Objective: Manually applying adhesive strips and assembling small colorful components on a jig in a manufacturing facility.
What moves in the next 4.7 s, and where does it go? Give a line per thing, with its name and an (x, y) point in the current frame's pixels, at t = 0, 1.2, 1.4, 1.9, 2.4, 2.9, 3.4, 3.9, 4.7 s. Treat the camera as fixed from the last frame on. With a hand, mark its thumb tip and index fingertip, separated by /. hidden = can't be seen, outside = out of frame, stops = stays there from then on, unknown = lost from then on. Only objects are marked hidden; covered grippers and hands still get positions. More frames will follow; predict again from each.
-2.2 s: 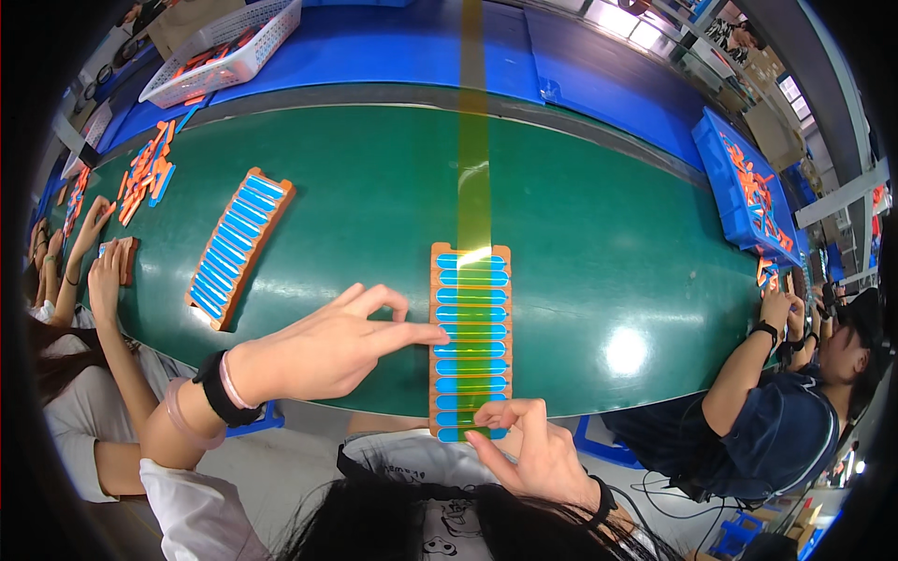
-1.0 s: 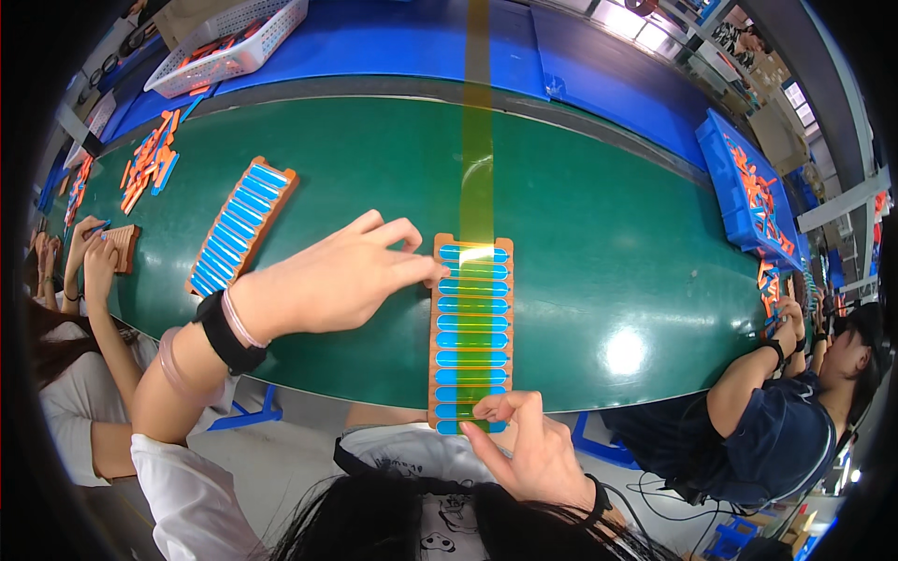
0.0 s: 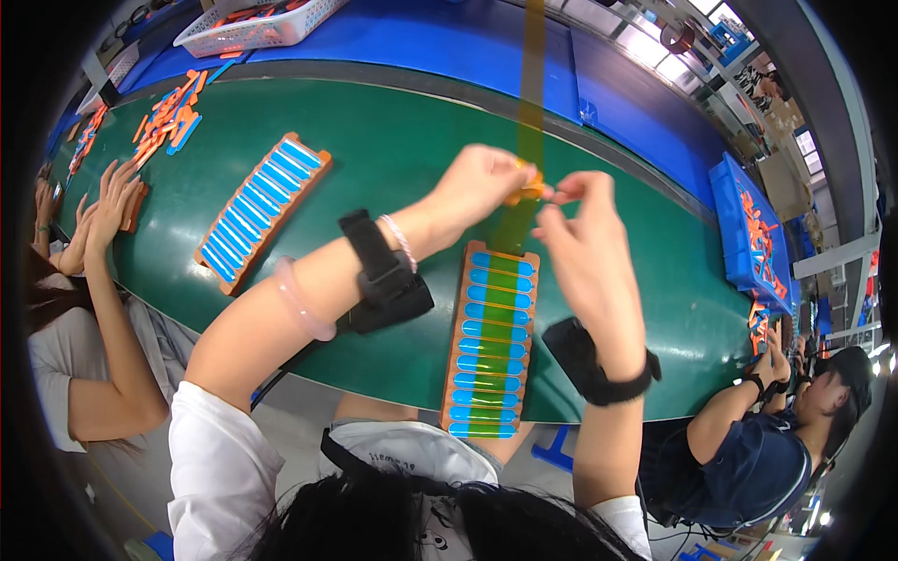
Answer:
orange grooved jig tray: (262, 212) (267, 207) (275, 217) (426, 264) (440, 274) (480, 342) (490, 341) stops
amber tape strip with blue pieces: (497, 330) (451, 329) (447, 328) (524, 323) (496, 391) (478, 385) (477, 372) (478, 366) (500, 340)
left hand: (537, 166)/(537, 187) (246, 283)/(188, 218) (263, 294)/(203, 220) (433, 354)/(362, 268) (398, 357)/(397, 301) (433, 435)/(431, 382) (436, 438)/(439, 382) (430, 440)/(426, 445) (530, 159)/(521, 162)
right hand: (559, 211)/(574, 199) (588, 213)/(597, 188) (462, 253)/(498, 260) (583, 259)/(563, 273) (502, 424)/(499, 412) (477, 456)/(495, 436) (490, 437)/(521, 430) (504, 436)/(531, 432) (497, 411)/(525, 401)

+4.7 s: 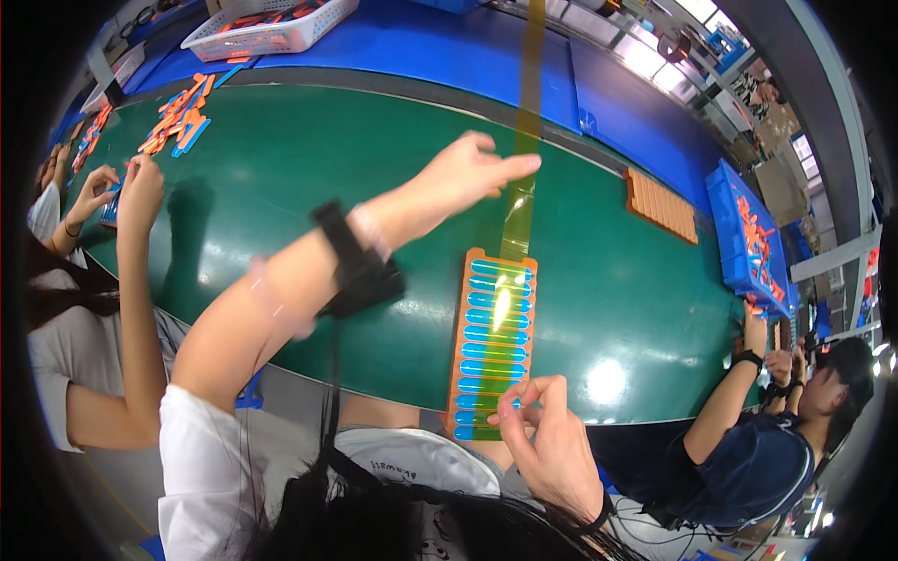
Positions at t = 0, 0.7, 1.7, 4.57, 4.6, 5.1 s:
orange grooved jig tray: (494, 344) (494, 344) (462, 268) (329, 105) stops
amber tape strip with blue pieces: (500, 344) (501, 342) (543, 342) (465, 364) (468, 364) (452, 360)
left hand: (527, 167)/(517, 170) (522, 195)/(518, 208) (420, 258)/(480, 233) (442, 402)/(430, 390) (442, 402)/(432, 388) (435, 391)/(424, 381)
right hand: (500, 410)/(526, 400) (519, 220)/(540, 222) (581, 291)/(562, 293) (461, 399)/(465, 395) (461, 399)/(465, 395) (567, 381)/(643, 365)

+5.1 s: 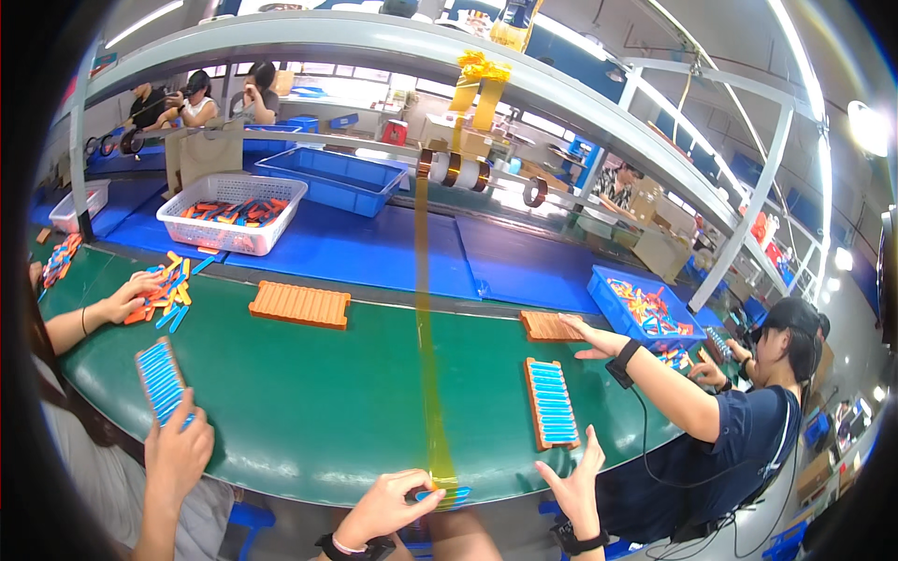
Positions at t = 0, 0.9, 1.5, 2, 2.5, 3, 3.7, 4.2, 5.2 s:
orange grooved jig tray: (551, 404) (458, 440) (444, 448) (462, 435) (459, 440) (459, 440) (459, 440) (459, 440) (538, 369)
amber tape strip with blue pieces: (443, 484) (418, 499) (484, 490) (469, 460) (461, 455) (465, 442) (465, 434) (465, 432) (426, 451)
left hand: (444, 495)/(432, 493) (407, 508)/(410, 510) (445, 526)/(414, 474) (449, 515)/(431, 455) (444, 526)/(452, 514) (443, 523)/(451, 514) (441, 326)/(439, 334) (444, 348)/(440, 352) (348, 450)/(327, 409)
right hand: (535, 468)/(586, 432) (443, 520)/(457, 483) (497, 502)/(503, 491) (490, 498)/(501, 489) (485, 496)/(503, 494) (495, 457)/(507, 450) (469, 465)/(483, 451) (449, 357)/(459, 349) (534, 390)/(507, 369)

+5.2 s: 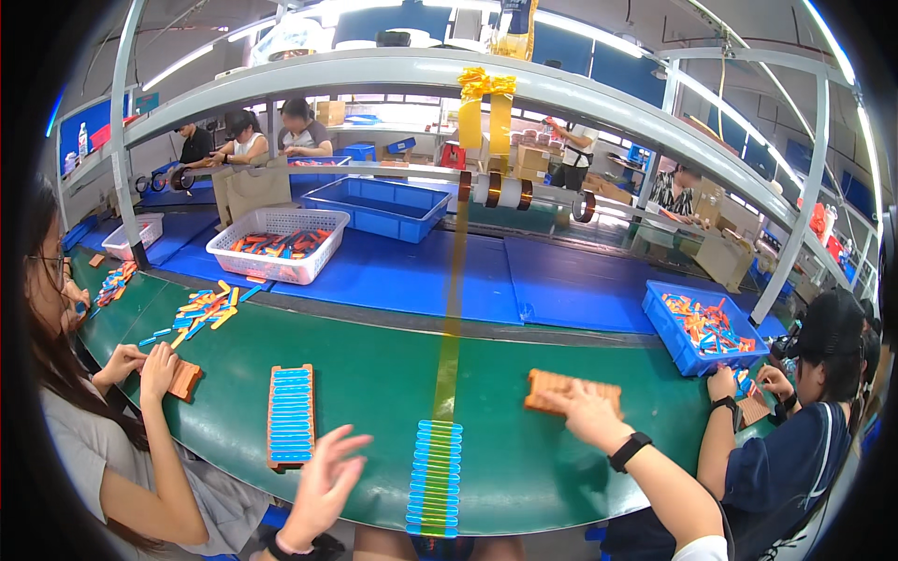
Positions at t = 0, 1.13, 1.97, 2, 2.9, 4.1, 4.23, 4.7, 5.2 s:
orange grooved jig tray: (572, 396) (613, 356) stops
orange grooved jig tray: (290, 415) (385, 431) (477, 479) stops
amber tape strip with blue pieces: (436, 474) (444, 462) (481, 499) (481, 500) (480, 490) (496, 503) (504, 512) (490, 525) (454, 537)
flat blue oblong piece: hidden hidden hidden hidden hidden hidden hidden (479, 552) (524, 521)
left hand: (358, 464)/(345, 425) (382, 488)/(364, 447) (460, 544)/(448, 499) (461, 548)/(449, 502) (438, 554)/(454, 554) outside/(471, 532) outside/(467, 522) outside/(481, 555) outside
right hand: (572, 417)/(544, 394) (455, 395)/(443, 406) (488, 553)/(491, 545) (493, 553)/(498, 543) (532, 527)/(550, 523) (512, 539)/(521, 525) (521, 541)/(523, 533) (510, 545)/(506, 539) (550, 516)/(549, 520)

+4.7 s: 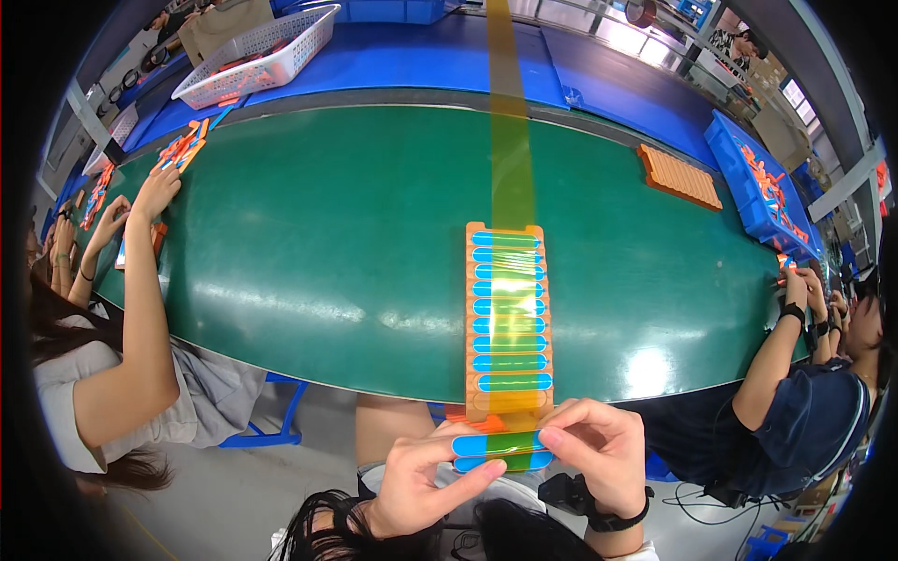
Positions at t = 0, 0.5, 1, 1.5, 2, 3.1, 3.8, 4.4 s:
amber tape strip with blue pieces: (515, 393) (466, 404) (457, 391) (453, 393) (453, 393) (513, 355) (513, 343) (512, 337)
flat blue oblong piece: (498, 443) (562, 392) (514, 403) (508, 404) (508, 406) (511, 405) (511, 405) hidden
left hand: (497, 472)/(501, 449) (443, 489)/(447, 480) (441, 459)/(440, 456) (436, 456)/(437, 452) (438, 457)/(437, 454) (465, 436)/(444, 357) (473, 440)/(516, 442) (465, 430)/(496, 409)
right hand: (544, 440)/(539, 427) (598, 389)/(595, 396) (546, 395)/(566, 421) (535, 413)/(551, 420) (517, 423)/(523, 390) (531, 429)/(558, 418) (534, 424)/(569, 420) (549, 414)/(578, 410)

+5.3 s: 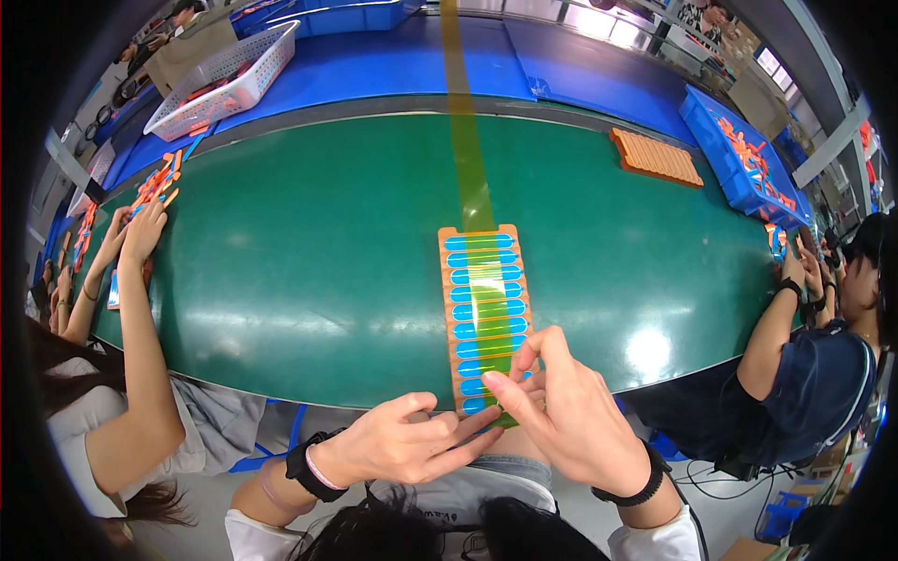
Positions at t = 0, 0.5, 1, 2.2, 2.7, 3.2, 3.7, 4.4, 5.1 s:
orange grooved jig tray: (485, 320) (485, 320) (485, 320) (485, 320) (485, 320) (485, 320) (485, 320) (478, 250) (307, 131)
amber tape strip with blue pieces: (491, 330) (494, 327) (491, 325) (490, 328) (491, 323) (498, 325) (533, 294) (558, 300) (547, 314)
left hand: (458, 434)/(494, 427) (463, 430)/(490, 423) (457, 431)/(482, 431) (459, 280)/(427, 180) (477, 147)/(476, 165) (493, 183)/(501, 198) (498, 30)/(542, 70) (458, 247)/(492, 219) (309, 224)/(266, 166)
right hand: (496, 382)/(534, 372) (503, 378)/(537, 366) (481, 384)/(521, 368) (484, 392)/(529, 374) (474, 393)/(519, 370) (477, 214)/(503, 208) (554, 168)/(530, 179) (576, 202)/(572, 223) (547, 222)/(528, 242)

